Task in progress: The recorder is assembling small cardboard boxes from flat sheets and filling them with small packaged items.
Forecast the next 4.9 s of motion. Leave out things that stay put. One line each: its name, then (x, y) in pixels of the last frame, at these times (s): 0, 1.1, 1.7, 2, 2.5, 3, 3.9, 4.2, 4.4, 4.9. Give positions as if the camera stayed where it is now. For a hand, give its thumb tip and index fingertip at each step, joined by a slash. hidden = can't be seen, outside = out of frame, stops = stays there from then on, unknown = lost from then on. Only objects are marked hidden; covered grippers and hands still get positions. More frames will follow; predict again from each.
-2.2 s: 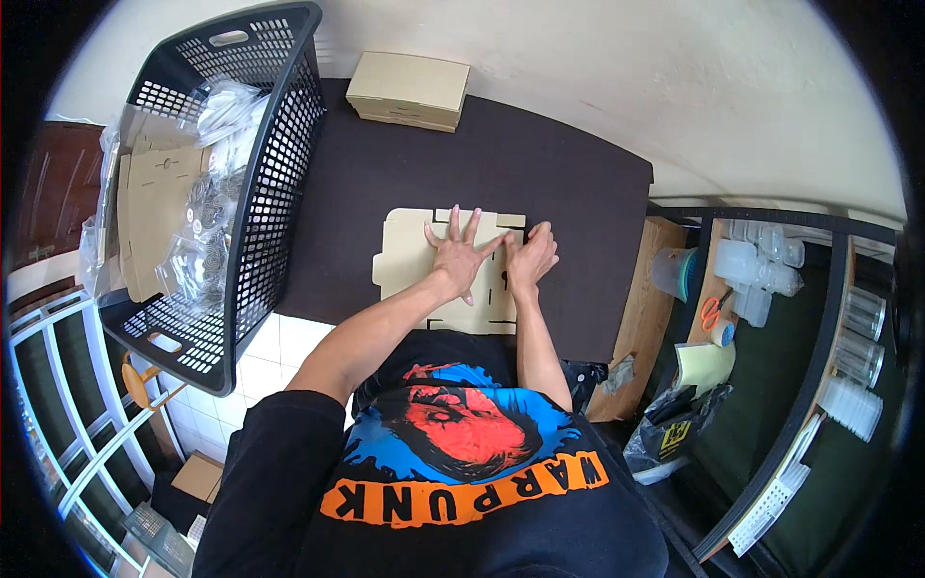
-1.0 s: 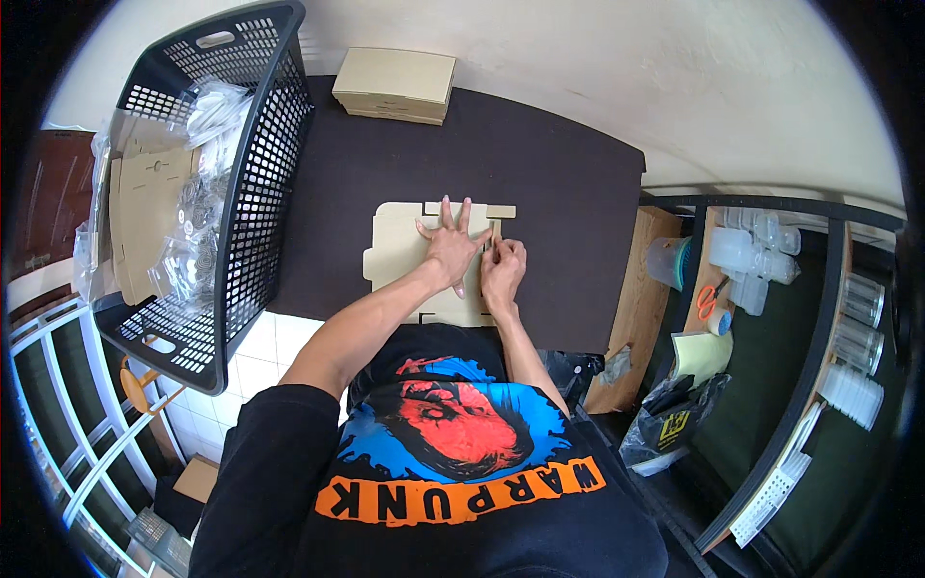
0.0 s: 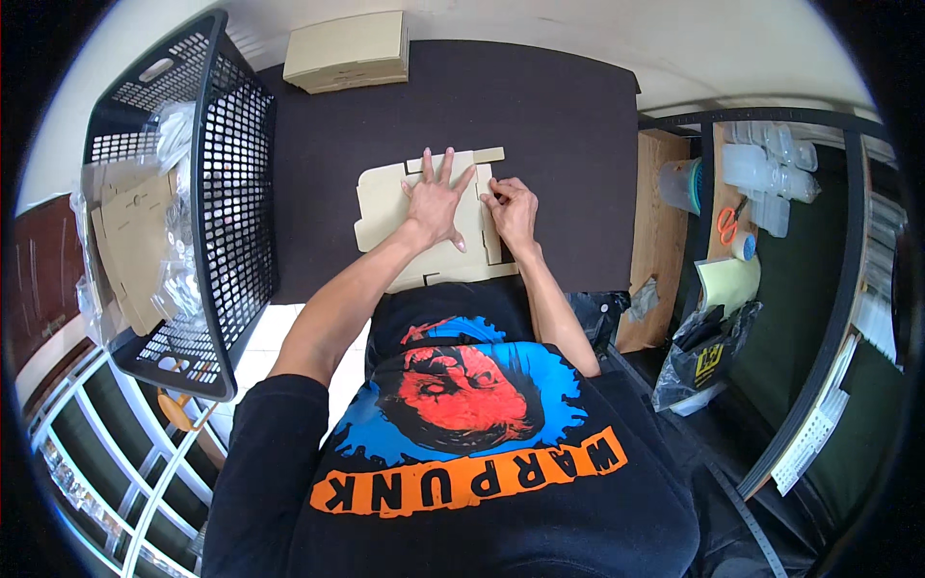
left hand: (458, 247)/(473, 166) (460, 248)/(482, 170) (477, 245)/(488, 171) (492, 233)/(485, 172) (489, 217)/(483, 173) (490, 218)/(482, 173) (481, 220)/(480, 165) (479, 238)/(481, 169) (483, 244)/(482, 171) (479, 246)/(483, 172)
right hand: (484, 197)/(491, 182) (485, 197)/(491, 174) (484, 195)/(490, 172) (489, 187)/(490, 171) (493, 182)/(508, 192) (493, 171)/(506, 183) (491, 235)/(500, 233) (488, 241)/(498, 237) (484, 253)/(501, 239) (485, 252)/(500, 239)

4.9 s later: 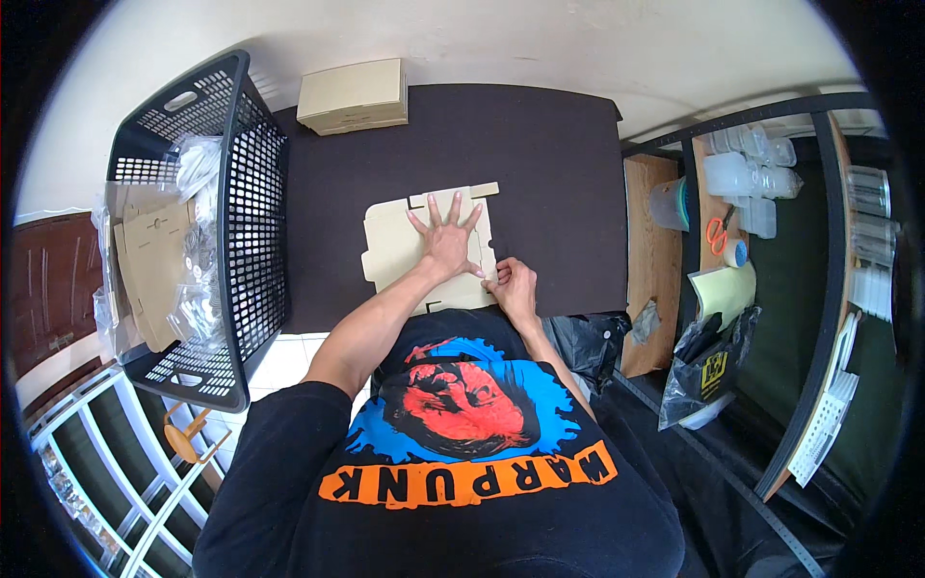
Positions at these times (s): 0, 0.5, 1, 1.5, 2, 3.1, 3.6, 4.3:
right hand: (485, 283)/(499, 270) (487, 284)/(500, 269) (494, 285)/(506, 288) (497, 263)/(506, 272) (499, 283)/(513, 289) (499, 264)/(511, 276) (501, 268)/(515, 277) (488, 240)/(503, 250)

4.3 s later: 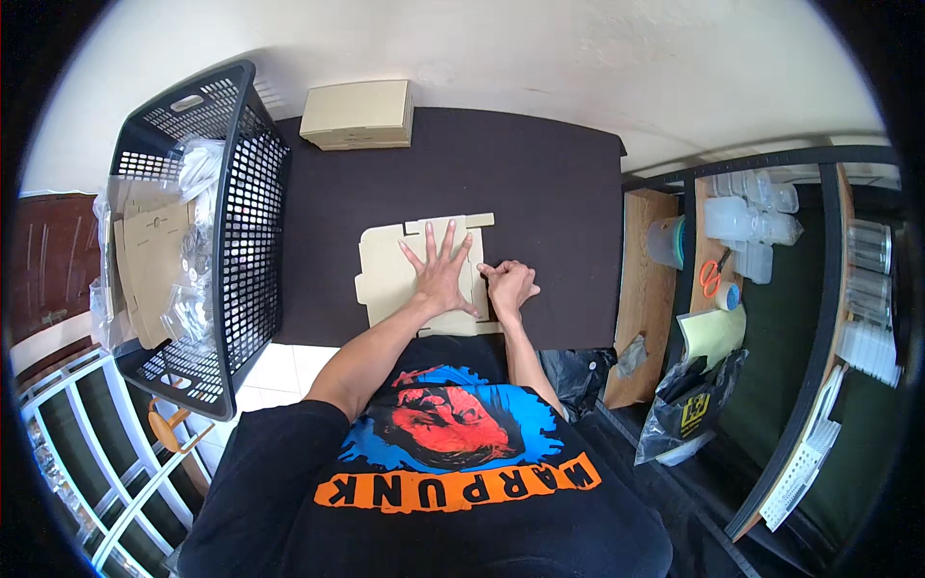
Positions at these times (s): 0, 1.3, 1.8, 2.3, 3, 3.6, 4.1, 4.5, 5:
die-cut cardboard box blank: (422, 277) (426, 276) (425, 277) (424, 272) (428, 268) (445, 268) (454, 259) stops
left hand: (473, 318)/(469, 236) (473, 316)/(469, 235) (473, 314)/(469, 231) (432, 296)/(399, 248) (400, 290)/(356, 278) (413, 253)/(417, 243) (412, 257)/(427, 225) (432, 280)/(441, 244) (455, 308)/(454, 256)
right hand: (480, 267)/(494, 279) (484, 286)/(504, 293) (491, 309)/(510, 313) (496, 294)/(520, 306) (491, 289)/(506, 303) (500, 286)/(507, 293) (463, 284)/(460, 261) (467, 281)/(456, 261) (480, 287)/(476, 270)

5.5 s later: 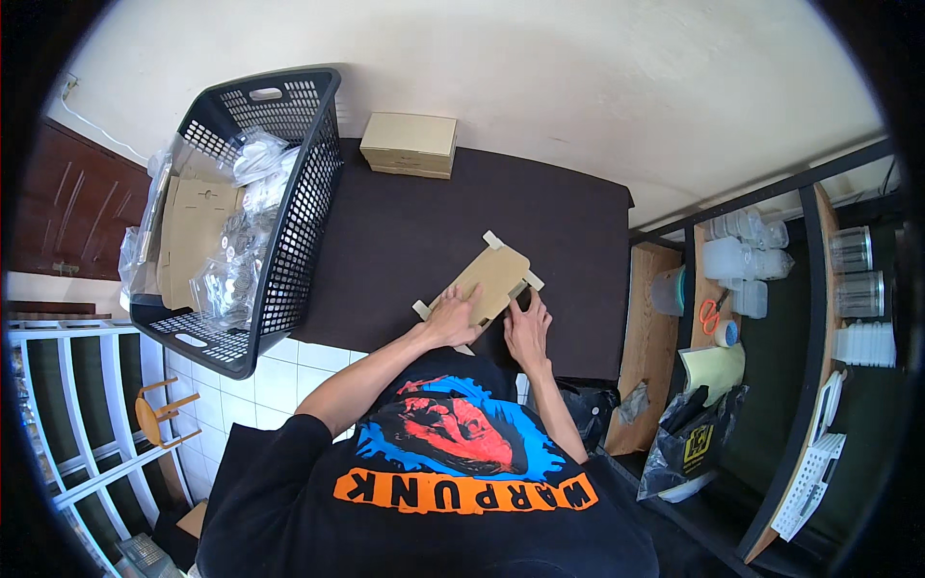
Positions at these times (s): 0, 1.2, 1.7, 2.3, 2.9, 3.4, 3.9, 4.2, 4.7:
left hand: (475, 330)/(476, 281) (456, 319)/(445, 291) (451, 311)/(395, 257) unknown
right hand: (509, 316)/(512, 297) (475, 285)/(477, 268) (458, 298)/(485, 256) (498, 251)/(548, 212) (486, 256)/(531, 210) (486, 255)/(534, 217) (488, 258)/(523, 217) (490, 260)/(517, 211) (445, 304)/(461, 233)

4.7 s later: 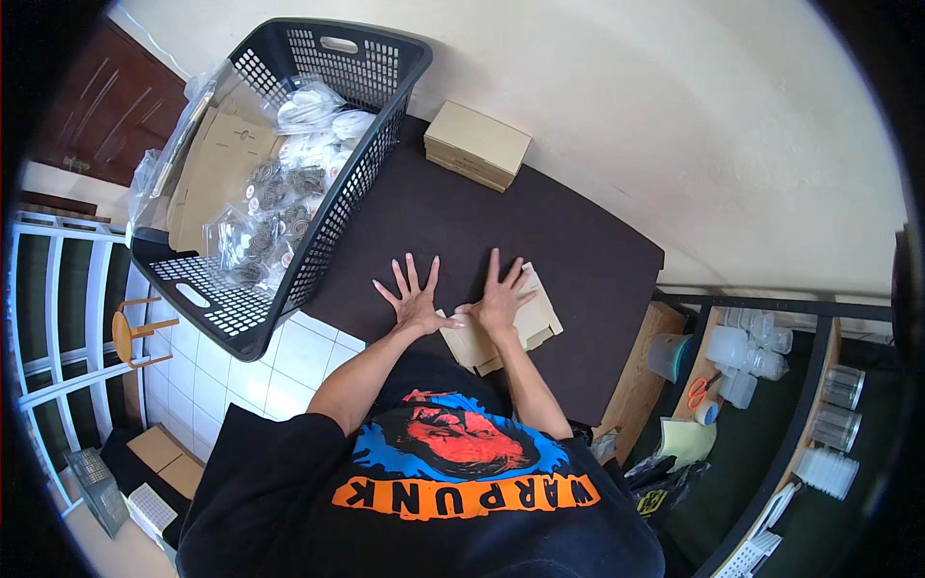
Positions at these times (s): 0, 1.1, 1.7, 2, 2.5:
die-cut cardboard box blank: (497, 322) (493, 320) (496, 322) (498, 310) (486, 298)
left hand: (459, 330)/(433, 260) (468, 310)/(438, 261) (462, 302)/(453, 280) (457, 293)/(453, 262) (436, 289)/(425, 283)
right hand: (459, 313)/(496, 250) (543, 291)/(560, 282) (516, 300)/(535, 289) (465, 311)/(479, 286) (525, 254)/(544, 231)

